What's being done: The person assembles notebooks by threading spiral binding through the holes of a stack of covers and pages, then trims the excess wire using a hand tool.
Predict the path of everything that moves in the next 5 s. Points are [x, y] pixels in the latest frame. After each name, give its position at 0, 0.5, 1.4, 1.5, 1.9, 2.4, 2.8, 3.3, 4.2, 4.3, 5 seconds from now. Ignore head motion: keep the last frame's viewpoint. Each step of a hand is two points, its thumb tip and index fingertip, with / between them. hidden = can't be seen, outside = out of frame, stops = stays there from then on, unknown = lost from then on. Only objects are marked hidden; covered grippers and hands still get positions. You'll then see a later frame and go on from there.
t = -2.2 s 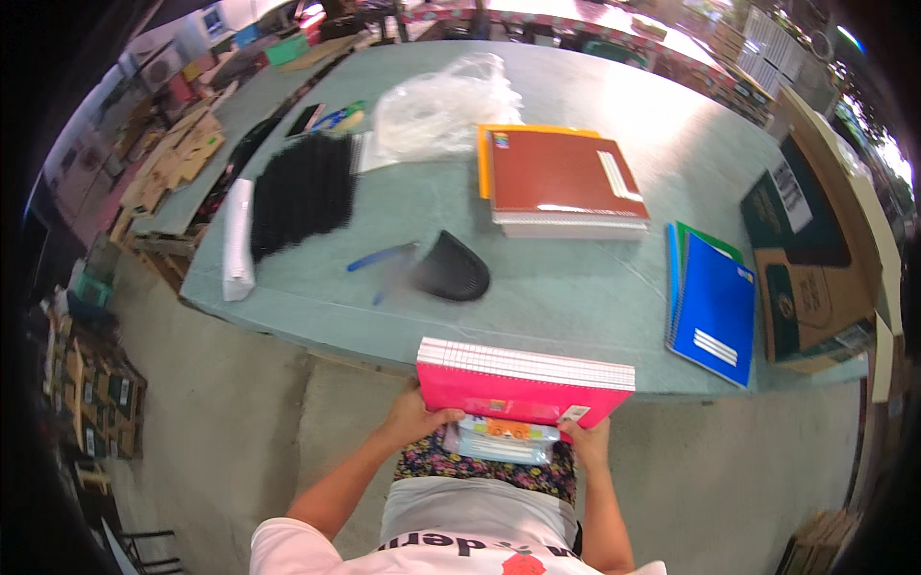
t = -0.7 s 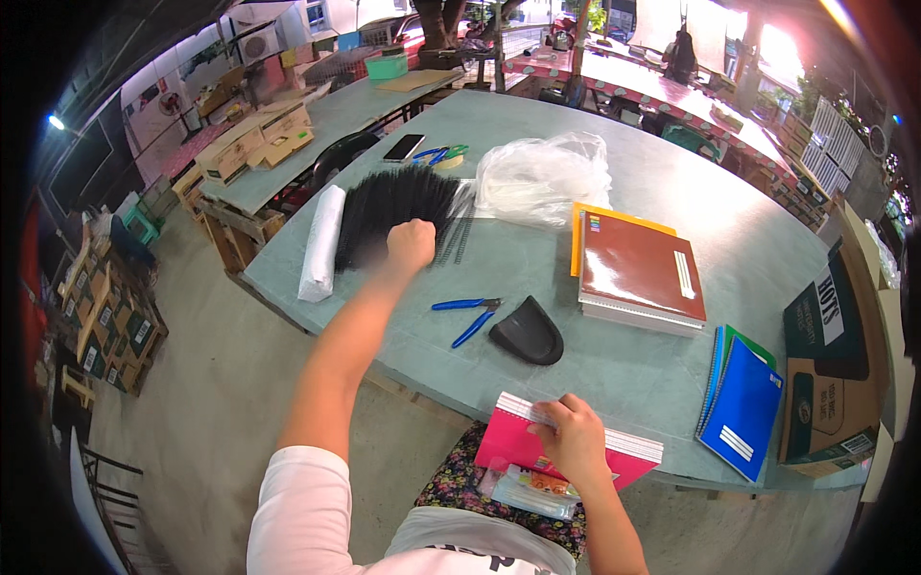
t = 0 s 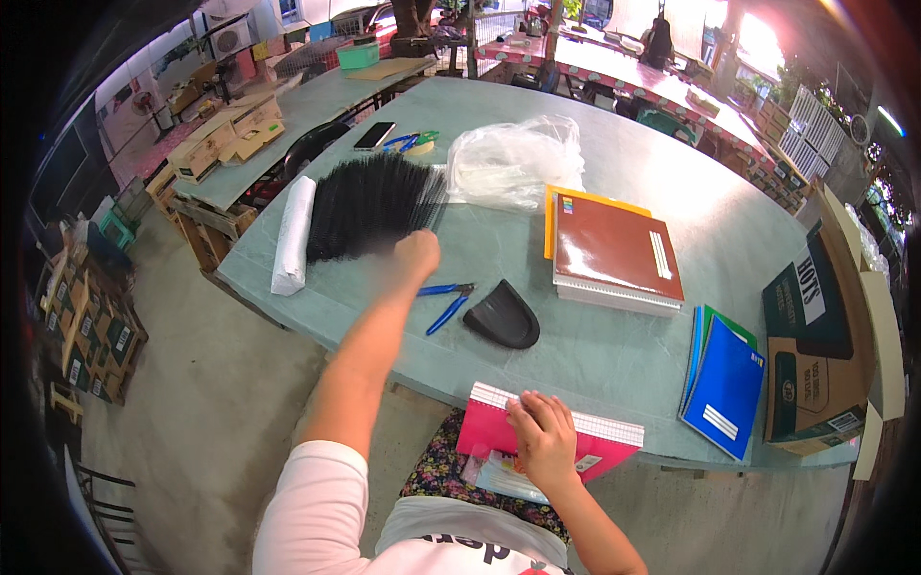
black spiral coil: hidden hidden [480, 232] [496, 219] [542, 175] [525, 163] [481, 297] [492, 382] [434, 413] [436, 412] [424, 408]
left hand: [430, 237]/[420, 237] [263, 144]/[268, 141] [439, 226]/[436, 221] [466, 194]/[464, 189] [542, 112]/[530, 117] [518, 97]/[509, 95] [474, 327]/[468, 323] [486, 404]/[482, 394] [450, 423]/[458, 414] [454, 422]/[459, 416] [461, 415]/[457, 404]
right hand: [512, 425]/[511, 405] [519, 446]/[510, 418] [521, 431]/[513, 408] [521, 431]/[513, 408] [516, 443]/[511, 413] [514, 447]/[507, 421] [516, 462]/[507, 439] [518, 456]/[511, 429] [480, 418]/[482, 402] [481, 419]/[481, 402] [478, 420]/[478, 411]

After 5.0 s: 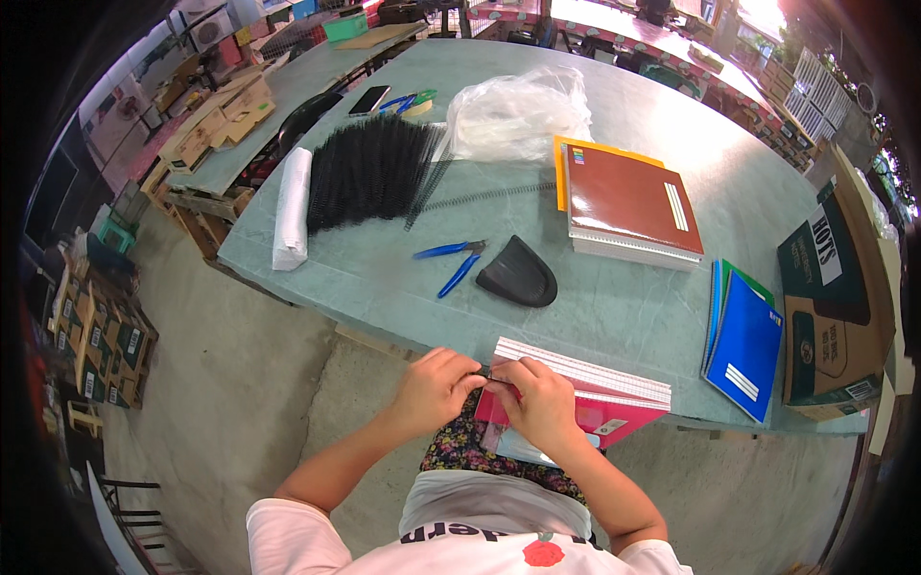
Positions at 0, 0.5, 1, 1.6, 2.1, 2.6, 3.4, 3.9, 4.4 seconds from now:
black spiral coil: [439, 377] [389, 373] [436, 363] hidden hidden [417, 352] [443, 358] [455, 354] [455, 357]
black rubber pad: [518, 273] [518, 273] [518, 273] [470, 369] [463, 358] [473, 371] [516, 410] [542, 413] [556, 375]
left hand: [479, 381]/[473, 370] [474, 382]/[470, 378] [494, 346]/[504, 315] [462, 368]/[463, 322] [462, 375]/[483, 354] [453, 386]/[475, 370] [484, 385]/[507, 365] [519, 393]/[547, 373] [523, 383]/[551, 366]
right hand: [497, 386]/[496, 376] [494, 387]/[500, 369] [494, 385]/[503, 372] [523, 397]/[530, 385] [562, 398]/[563, 388] [563, 400]/[562, 390] [553, 397]/[553, 386] [588, 412]/[588, 401] [581, 413]/[581, 403]

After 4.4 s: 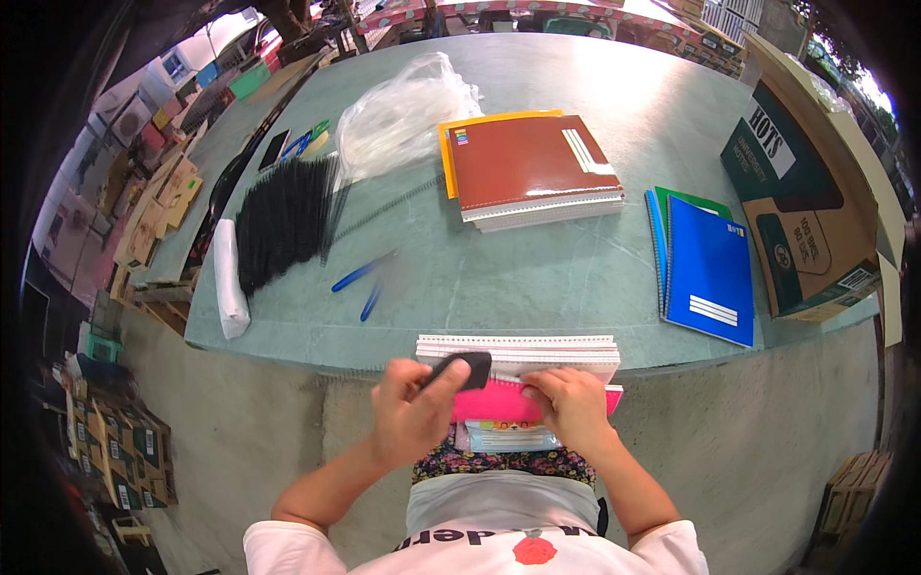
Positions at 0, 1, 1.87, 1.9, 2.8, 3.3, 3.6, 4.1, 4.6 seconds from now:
black spiral coil: [386, 374] [415, 373] [461, 373] [457, 371] [482, 391] [497, 382] [504, 382] [514, 378] [511, 378]
black rubber pad: [458, 372] [505, 406] [542, 402] [532, 381] [581, 412] [479, 257] stops
blue-handled wire cutters: [370, 279] [370, 279] [370, 279] [370, 279] [370, 279] [377, 279] [370, 253] [616, 370] [617, 365]
left hand: [440, 386]/[451, 365] [479, 393]/[498, 373] [522, 389]/[541, 363] [522, 386]/[540, 359] [570, 389]/[595, 360] [377, 303]/[378, 261] [354, 278]/[362, 253] [589, 377]/[569, 358] [579, 360]/[592, 341]
right hand: [530, 396]/[526, 386] [576, 400]/[577, 382] [577, 395]/[577, 384] [579, 395]/[578, 384] [618, 376]/[587, 381] [586, 392]/[580, 387] [587, 392]/[583, 382] [587, 390]/[587, 374] [589, 388]/[589, 375]

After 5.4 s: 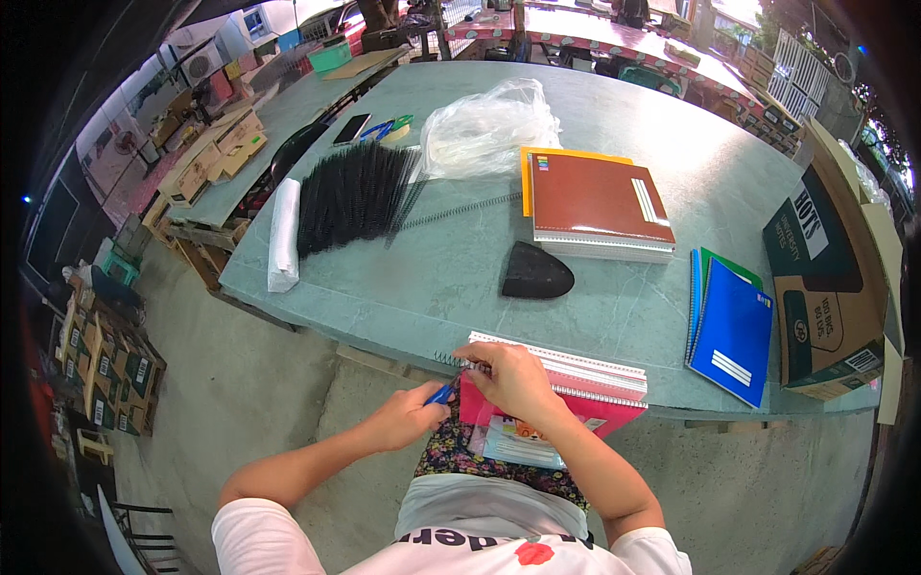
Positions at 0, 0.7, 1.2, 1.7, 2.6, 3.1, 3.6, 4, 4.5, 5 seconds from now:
pink notebook: [550, 408] [550, 411] [554, 413] [551, 412] [548, 409] [550, 417] [546, 412] [718, 245] [723, 317] [737, 333]
black spiral coil: [544, 387] [545, 390] [557, 392] [555, 392] [553, 399] [554, 410] [549, 402] [837, 310] [756, 353] hidden
blue-handled wire cutters: [440, 394] [439, 394] [446, 412] [419, 418] [450, 251] [445, 274] stops
left hand: [443, 412]/[445, 402] [442, 413]/[445, 408] [454, 404]/[468, 425] [440, 416]/[435, 425] [451, 258]/[443, 242] [444, 285]/[436, 262] [499, 452]/[513, 437] [491, 438]/[507, 430] [494, 439]/[511, 430] [486, 307]/[479, 310]
right hand: [469, 374]/[459, 356] [473, 380]/[450, 370] [472, 382]/[481, 368] [476, 380]/[482, 372] [531, 424]/[542, 398] [546, 415]/[541, 399] [544, 413]/[538, 397] [772, 334]/[792, 319] [756, 356]/[764, 357] [730, 410]/[738, 389]

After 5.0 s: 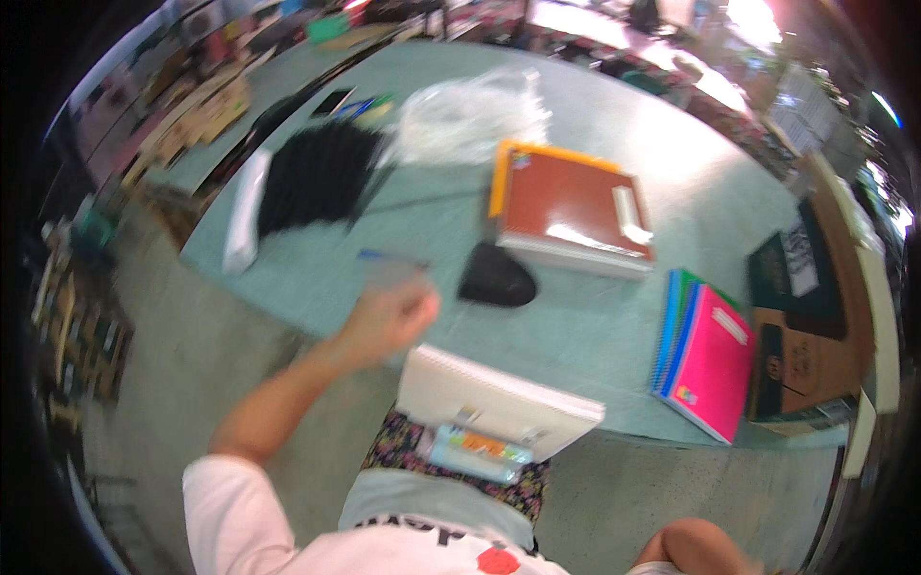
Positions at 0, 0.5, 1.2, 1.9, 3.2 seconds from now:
black spiral coil: [424, 203] [414, 210] [242, 289] [361, 376] [359, 384]
left hand: [425, 314]/[418, 316] [371, 229]/[374, 216] [202, 199]/[216, 182] [368, 388]/[383, 377] [377, 392]/[376, 377]
right hand: [682, 458]/[693, 435] [497, 522]/[502, 487] [474, 559]/[479, 513] [506, 387]/[524, 362] [416, 414]/[412, 393]

